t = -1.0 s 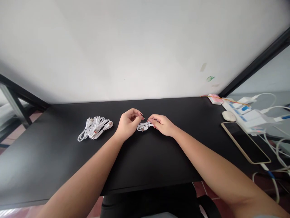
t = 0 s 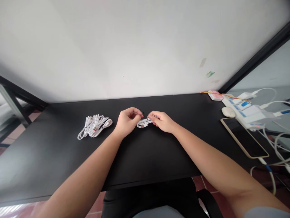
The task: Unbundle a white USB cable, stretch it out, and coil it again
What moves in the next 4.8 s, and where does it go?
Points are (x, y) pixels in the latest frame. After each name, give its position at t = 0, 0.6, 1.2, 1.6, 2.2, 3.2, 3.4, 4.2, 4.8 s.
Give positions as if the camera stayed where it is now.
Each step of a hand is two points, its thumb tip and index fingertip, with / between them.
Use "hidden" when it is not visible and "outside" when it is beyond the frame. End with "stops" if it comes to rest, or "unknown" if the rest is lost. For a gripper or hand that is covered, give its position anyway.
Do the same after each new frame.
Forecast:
white USB cable: (144, 123) (144, 123) (144, 125) (144, 124) (144, 125) (145, 121) (145, 120) (146, 117) (147, 115)
black twist tie: (144, 116) (145, 118) (145, 120) (144, 120) (148, 123) hidden hidden hidden hidden
left hand: (141, 116)/(142, 116) (144, 115)/(142, 116) (140, 118)/(141, 116) (140, 117)/(143, 116) (143, 121)/(143, 117) (139, 117)/(140, 119) (139, 116)/(139, 119) (141, 117)/(139, 121) (140, 113)/(139, 118)
right hand: (149, 116)/(149, 121) (148, 117)/(148, 121) (148, 118)/(147, 122) (148, 118)/(148, 122) (148, 118)/(149, 123) (150, 116)/(149, 120) (150, 116)/(149, 119) (152, 114)/(149, 116) (154, 111)/(150, 114)

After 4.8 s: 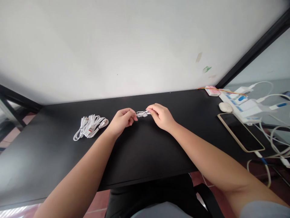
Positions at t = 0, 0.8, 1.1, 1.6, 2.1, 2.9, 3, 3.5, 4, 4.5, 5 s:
white USB cable: (143, 113) (143, 117) stops
left hand: (136, 112)/(136, 117) (139, 112)/(142, 109) (139, 112)/(140, 113) (138, 110)/(140, 117) (137, 110)/(139, 115) (142, 114)/(140, 115) (141, 113)/(140, 114) (140, 115)/(145, 112) (141, 115)/(141, 113) (140, 115)/(139, 117) (140, 115)/(138, 120)
right hand: (150, 109)/(147, 112) (148, 112)/(146, 115) (147, 112)/(146, 116) (147, 112)/(145, 116) (146, 114)/(144, 117) (147, 114)/(145, 117) (147, 114)/(145, 117) (147, 114)/(146, 117) (146, 116)/(144, 118) stops

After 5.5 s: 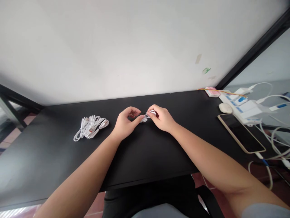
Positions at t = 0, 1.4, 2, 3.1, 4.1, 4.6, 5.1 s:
black twist tie: hidden (145, 115) hidden hidden hidden hidden (144, 104)
left hand: (144, 116)/(141, 113) (141, 115)/(144, 114) (141, 115)/(142, 114) (142, 116)/(140, 112) (143, 117)/(144, 118) (146, 119)/(148, 121) (147, 120)/(148, 122)
right hand: (148, 113)/(149, 115) (149, 111)/(150, 113) (149, 111)/(150, 113) (149, 111)/(150, 113) (149, 111)/(150, 113) (149, 111)/(150, 113) (151, 107)/(152, 110)

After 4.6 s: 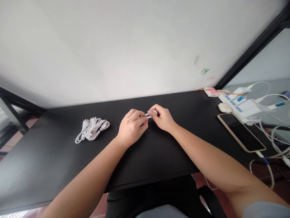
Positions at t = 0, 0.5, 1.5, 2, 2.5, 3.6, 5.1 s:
black twist tie: hidden (144, 105) (144, 105) (136, 107) (129, 108) stops
black twist tie: hidden hidden hidden (126, 105) hidden (120, 107) (120, 107)
left hand: (146, 120)/(148, 122) (147, 121)/(148, 122) (132, 114)/(133, 117) (125, 111)/(125, 112) (129, 110)/(127, 111) (148, 121)/(148, 120) (144, 118)/(144, 118)

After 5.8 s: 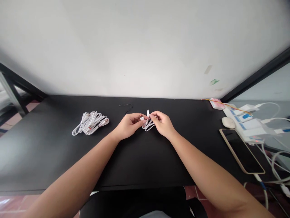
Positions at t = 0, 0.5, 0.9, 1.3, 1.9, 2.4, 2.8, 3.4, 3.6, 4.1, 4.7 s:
white USB cable: (149, 122) (150, 118) (146, 116) (144, 115) (141, 113) (140, 116) (139, 107) (143, 113) (146, 116) (149, 127) (146, 128)
left hand: (147, 121)/(149, 120) (148, 122)/(150, 120) (135, 107)/(136, 108) (126, 103)/(131, 110) (116, 100)/(113, 107) (109, 98)/(113, 106) (93, 97)/(99, 102) (97, 95)/(97, 100) (121, 103)/(115, 104) (143, 121)/(132, 114) (139, 115)/(126, 110)
right hand: (150, 115)/(149, 117) (152, 114)/(150, 115) (162, 114)/(160, 114) (163, 107)/(161, 107) (167, 105)/(165, 104) (168, 106)/(168, 105) (186, 100)/(187, 99) (195, 101)/(196, 97) (178, 101)/(176, 99) (154, 113)/(151, 111) (152, 116)/(150, 120)

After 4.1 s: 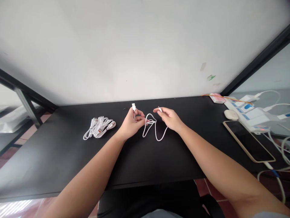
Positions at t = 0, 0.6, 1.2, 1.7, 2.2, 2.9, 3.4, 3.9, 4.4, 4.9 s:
white USB cable: (153, 125) (151, 127) (151, 127) (154, 130) (155, 128) (153, 125) (151, 121) (151, 120) (147, 118) (150, 120)
left hand: (147, 120)/(137, 114) (144, 115)/(131, 112) (148, 119)/(138, 116) (140, 109)/(143, 118) (144, 113)/(148, 113) (145, 115)/(147, 114) (145, 114)/(143, 114) (145, 115)/(142, 115) (149, 121)/(143, 121) (149, 122)/(145, 121)
right hand: (157, 112)/(154, 111) (155, 114)/(153, 119) (156, 111)/(152, 117) (164, 106)/(161, 114) (160, 108)/(156, 113) (159, 111)/(156, 115) (160, 109)/(157, 109) (160, 109)/(156, 110) (158, 114)/(156, 114) (158, 116)/(155, 114)

